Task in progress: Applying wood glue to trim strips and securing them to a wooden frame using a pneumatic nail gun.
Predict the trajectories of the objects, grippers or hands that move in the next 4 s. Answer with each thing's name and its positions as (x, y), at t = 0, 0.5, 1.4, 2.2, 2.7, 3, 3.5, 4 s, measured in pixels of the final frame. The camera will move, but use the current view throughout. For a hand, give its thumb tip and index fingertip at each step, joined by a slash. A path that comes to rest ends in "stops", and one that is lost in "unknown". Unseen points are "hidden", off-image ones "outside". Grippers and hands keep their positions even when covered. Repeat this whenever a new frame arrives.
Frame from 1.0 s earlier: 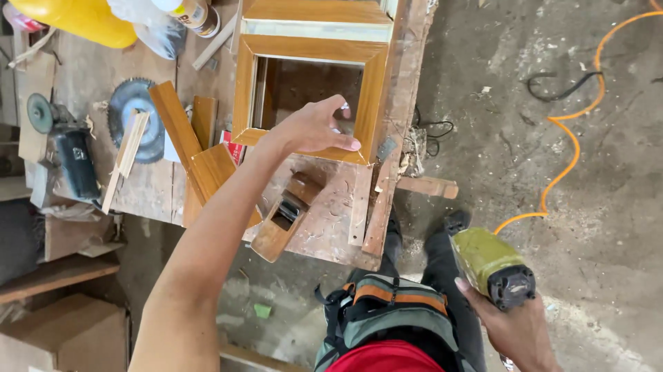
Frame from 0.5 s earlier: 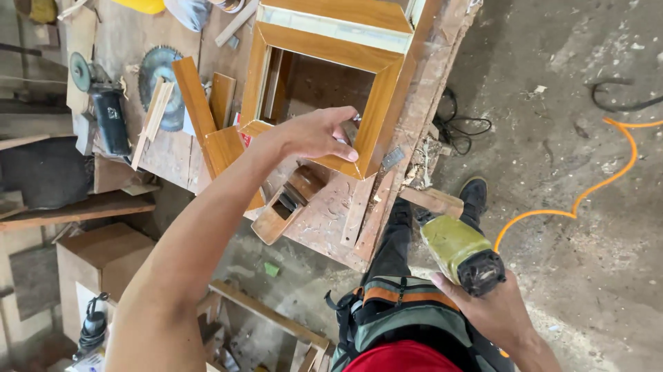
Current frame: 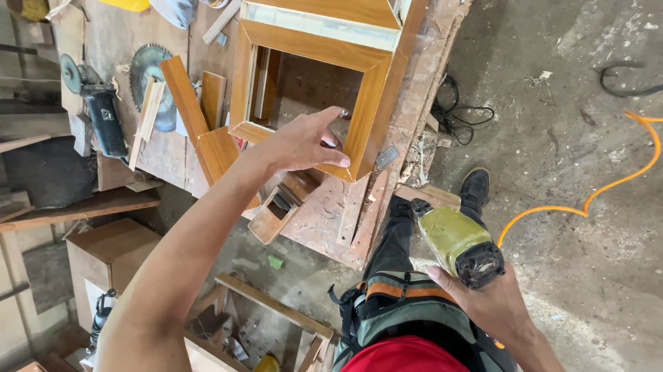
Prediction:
olive-green pneumatic nail gun: (457, 246) (447, 245) (451, 243) (439, 208) (431, 196) (430, 194) stops
left hand: (348, 164)/(342, 113) (344, 164)/(344, 111) (347, 156)/(345, 111) (350, 155)/(348, 108) (353, 150)/(344, 91) (354, 146)/(345, 105) (359, 139)/(344, 95) (359, 137)/(342, 91)
right hand: (432, 273)/(440, 254) (425, 273)/(432, 256) (427, 271)/(433, 253) (432, 220)/(415, 208) (430, 200)/(406, 197) (433, 196)/(405, 194) (431, 196)/(404, 192) (425, 200)/(399, 196)

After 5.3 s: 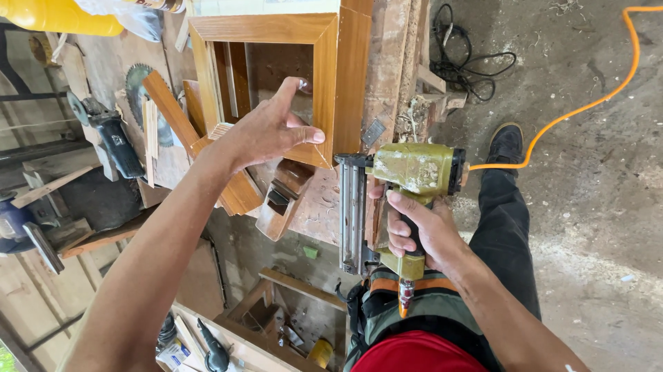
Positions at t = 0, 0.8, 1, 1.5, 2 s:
olive-green pneumatic nail gun: (401, 191) (399, 193) (400, 194) (399, 196) (441, 197)
right hand: (393, 196)/(374, 197) (398, 189)/(373, 199) (399, 189)/(374, 200) (395, 195)/(373, 202) (442, 205)/(420, 198)

